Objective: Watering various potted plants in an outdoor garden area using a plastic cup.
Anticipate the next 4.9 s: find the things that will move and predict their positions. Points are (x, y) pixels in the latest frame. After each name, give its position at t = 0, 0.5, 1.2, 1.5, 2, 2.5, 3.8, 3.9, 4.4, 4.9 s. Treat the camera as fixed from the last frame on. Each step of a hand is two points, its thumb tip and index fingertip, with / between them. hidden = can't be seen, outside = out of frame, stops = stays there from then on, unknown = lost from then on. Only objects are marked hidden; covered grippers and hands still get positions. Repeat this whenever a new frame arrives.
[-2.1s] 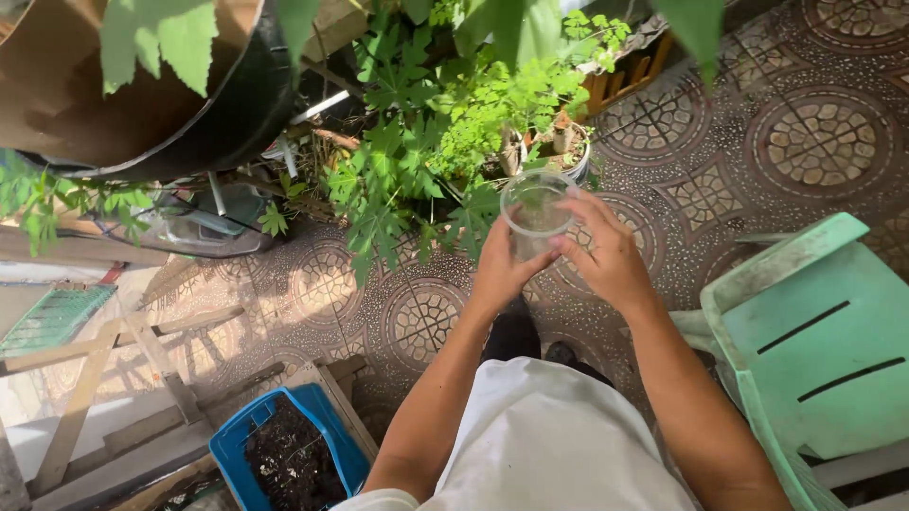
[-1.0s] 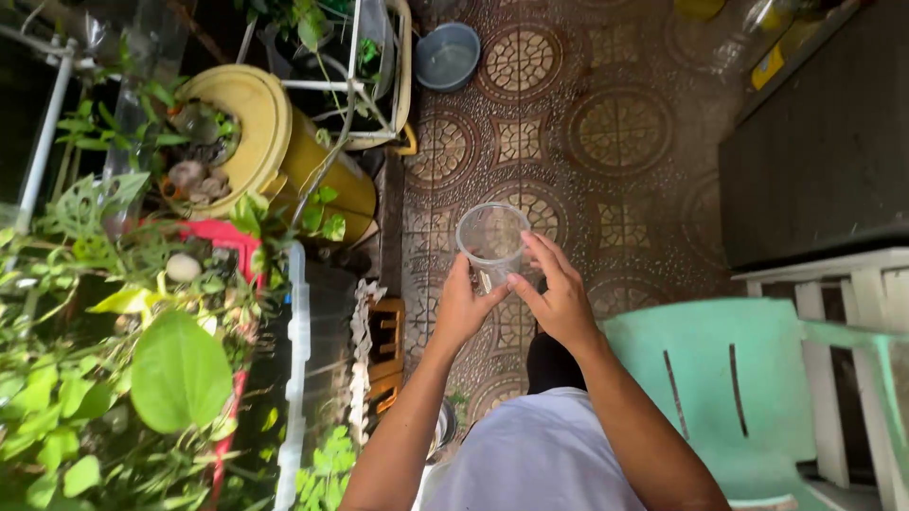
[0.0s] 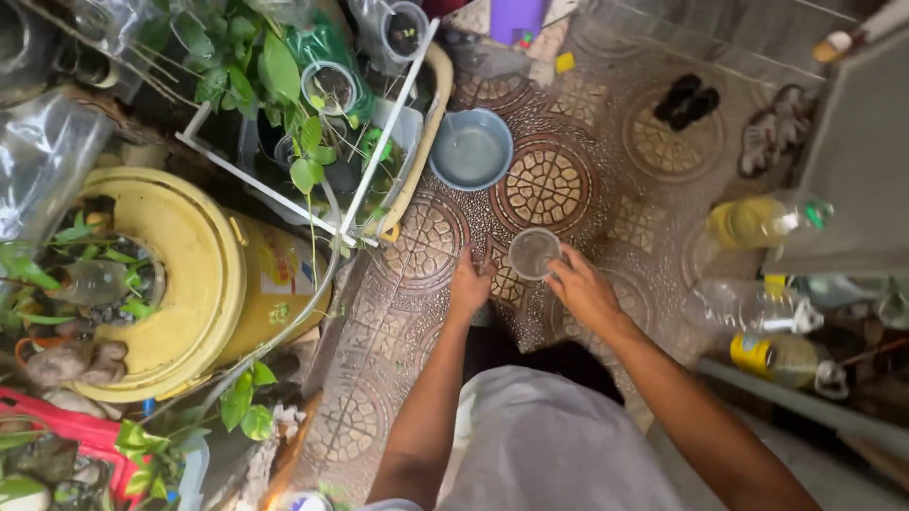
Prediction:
clear plastic cup: (534, 254) (505, 170) (466, 153) (466, 159) (449, 161) (445, 195) outside outside outside outside
left hand: (492, 266)/(471, 242) (474, 188)/(448, 190) (492, 205)/(479, 223) (497, 218)/(485, 235) (506, 224)/(497, 241) (507, 240)/(482, 265) outside outside outside outside
right hand: (546, 280)/(550, 266) (523, 173)/(519, 165) (473, 159)/(468, 156) (478, 165)/(476, 165) (463, 162)/(459, 159) (469, 195)/(465, 188) outside outside outside outside

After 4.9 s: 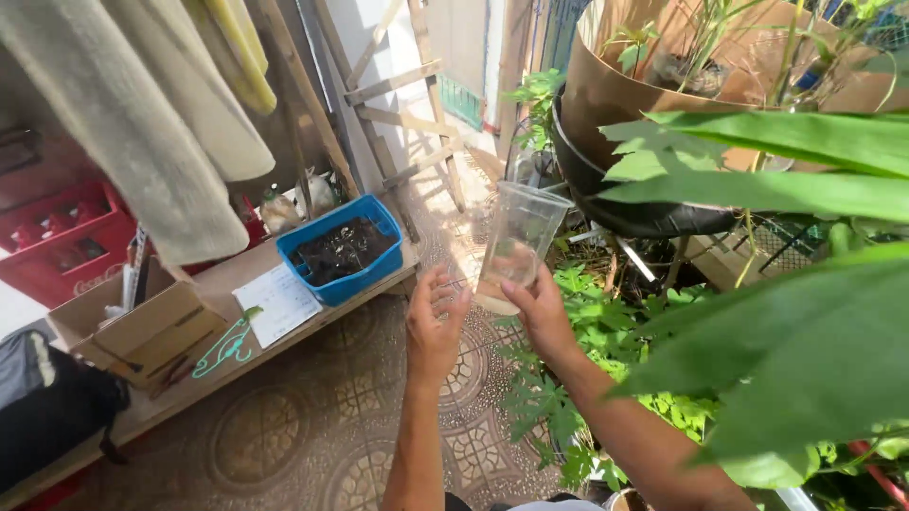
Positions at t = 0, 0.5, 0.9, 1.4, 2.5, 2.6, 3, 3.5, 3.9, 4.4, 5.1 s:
clear plastic cup: (517, 247) (594, 85) (653, 47) (631, 40) (561, 401) (591, 473) outside outside hidden hidden hidden
left hand: (470, 295)/(445, 266) (518, 119)/(513, 89) (567, 76)/(568, 49) (552, 83)/(554, 66) (530, 418)/(570, 391) (551, 480)/(599, 453) outside outside outside unknown
right hand: (508, 289)/(512, 257) (584, 97)/(576, 100) (671, 29)/(650, 36) (628, 25)/(649, 36) (540, 412)/(577, 412) (568, 480)/(598, 490) outside outside unknown

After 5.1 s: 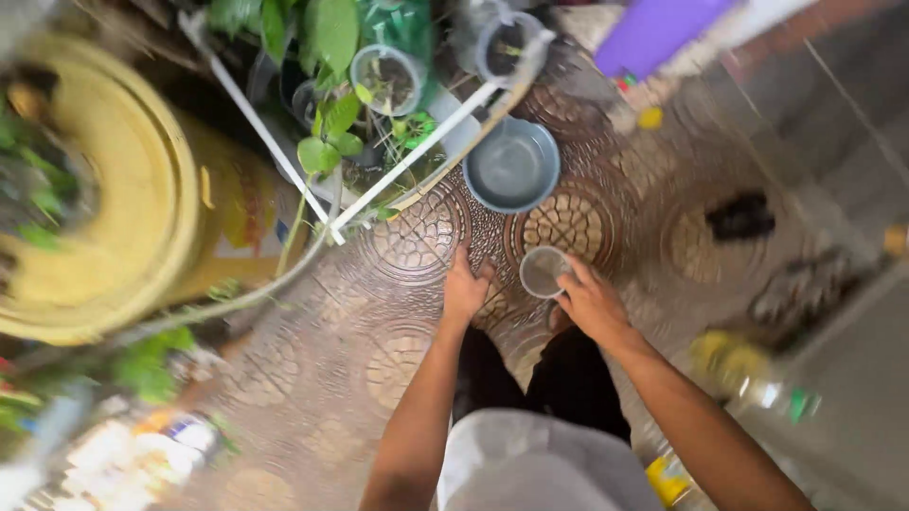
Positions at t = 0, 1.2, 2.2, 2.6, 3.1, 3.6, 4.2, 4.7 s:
clear plastic cup: (545, 273) (494, 180) (446, 421) outside outside outside outside outside
left hand: (488, 265)/(465, 235) (501, 247)/(483, 251) (481, 446)/(412, 455) outside outside outside outside outside
right hand: (556, 297)/(561, 281) (501, 188)/(496, 186) (480, 421)/(472, 411) outside outside outside outside outside

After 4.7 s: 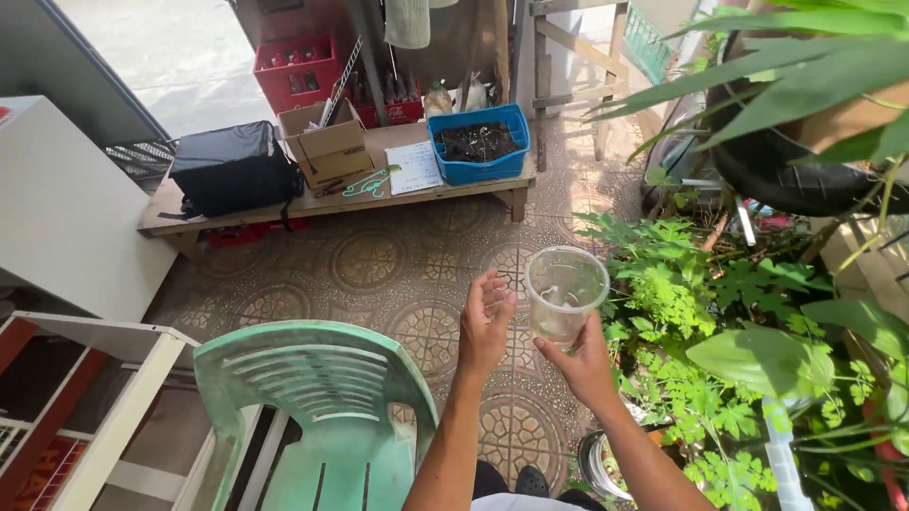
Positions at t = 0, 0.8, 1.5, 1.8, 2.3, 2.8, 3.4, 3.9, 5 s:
clear plastic cup: (564, 297) (505, 153) (596, 49) (634, 5) outside outside outside outside outside
left hand: (514, 297)/(496, 271) (462, 147)/(452, 135) (554, 56)/(550, 47) (592, 27)/(588, 21) outside outside outside outside outside
right hand: (537, 341)/(563, 300) (479, 183)/(505, 154) (570, 64)/(596, 54) (610, 20)/(635, 11) outside outside outside outside outside

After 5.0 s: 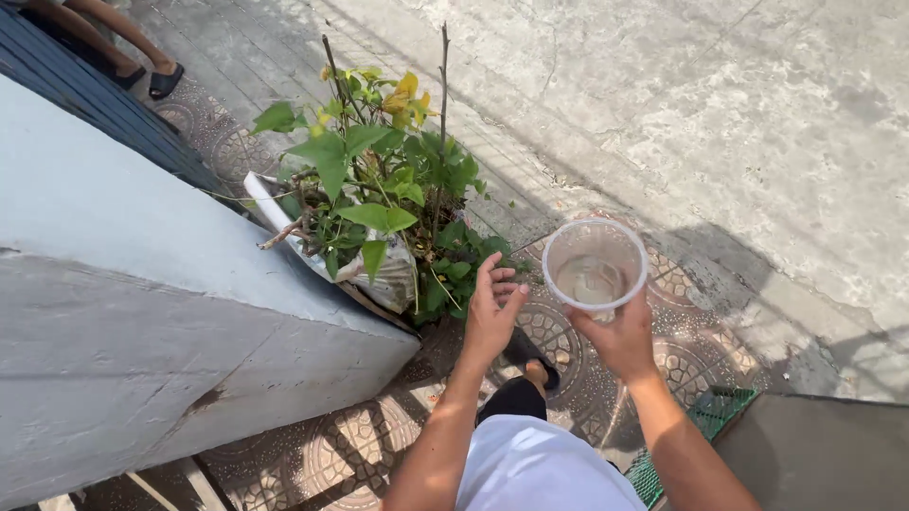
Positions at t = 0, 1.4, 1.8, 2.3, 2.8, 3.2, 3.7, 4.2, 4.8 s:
clear plastic cup: (594, 270) (460, 107) (451, 117) (465, 150) (483, 124) (490, 104) (415, 133) (391, 147) (453, 138)
left hand: (524, 288)/(497, 254) (449, 153)/(399, 172) (444, 167)/(398, 189) (458, 206)/(407, 228) (473, 181)/(423, 198) (485, 166)/(441, 184) (438, 168)/(394, 191) (443, 192)/(404, 216) (471, 192)/(436, 217)
right hand: (566, 310)/(605, 261) (484, 135)/(458, 111) (475, 152)/(455, 122) (485, 186)/(468, 157) (504, 161)/(490, 130) (514, 131)/(500, 97) (451, 149)/(429, 117) (424, 164)/(405, 138) (482, 153)/(461, 125)

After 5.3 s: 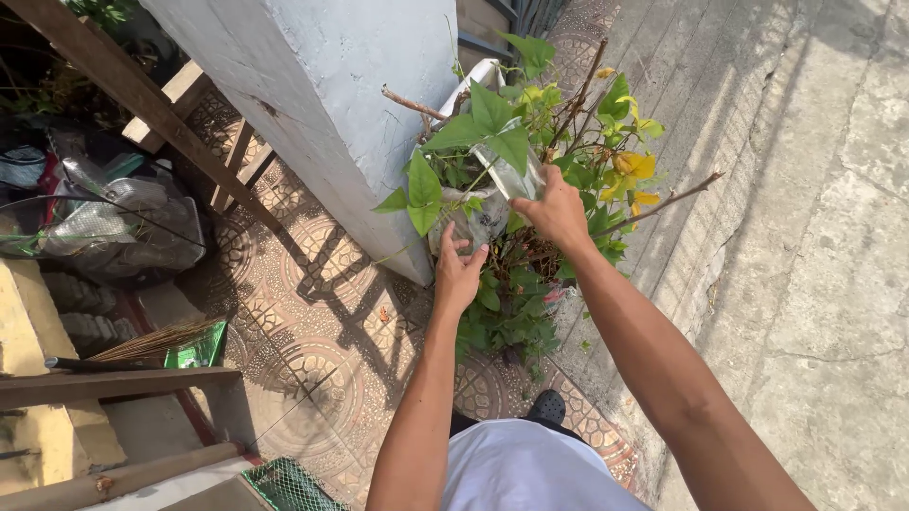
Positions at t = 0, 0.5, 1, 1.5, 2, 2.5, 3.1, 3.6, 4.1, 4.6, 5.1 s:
clear plastic cup: (513, 169) (556, 232) (528, 175) (552, 200) (617, 324) (582, 267) (581, 294) (564, 270) (566, 264) (497, 292) (371, 315)
left hand: (485, 247)/(451, 220) (501, 262)/(475, 234) (503, 246)/(469, 218) (496, 256)/(465, 229) (567, 319)/(544, 285) (555, 298)/(531, 272) (529, 313)/(507, 288) (528, 308)/(508, 283) (513, 310)/(495, 287) (476, 301)/(467, 287) (386, 338)/(362, 312)
right hand: (511, 206)/(542, 173) (543, 263)/(565, 237) (521, 204)/(553, 191) (534, 233)/(555, 212) (600, 347)/(629, 328) (573, 284)/(588, 287) (569, 316)/(582, 299) (574, 274)/(558, 282) (574, 271)/(560, 279) (492, 321)/(506, 292) (389, 352)/(396, 308)

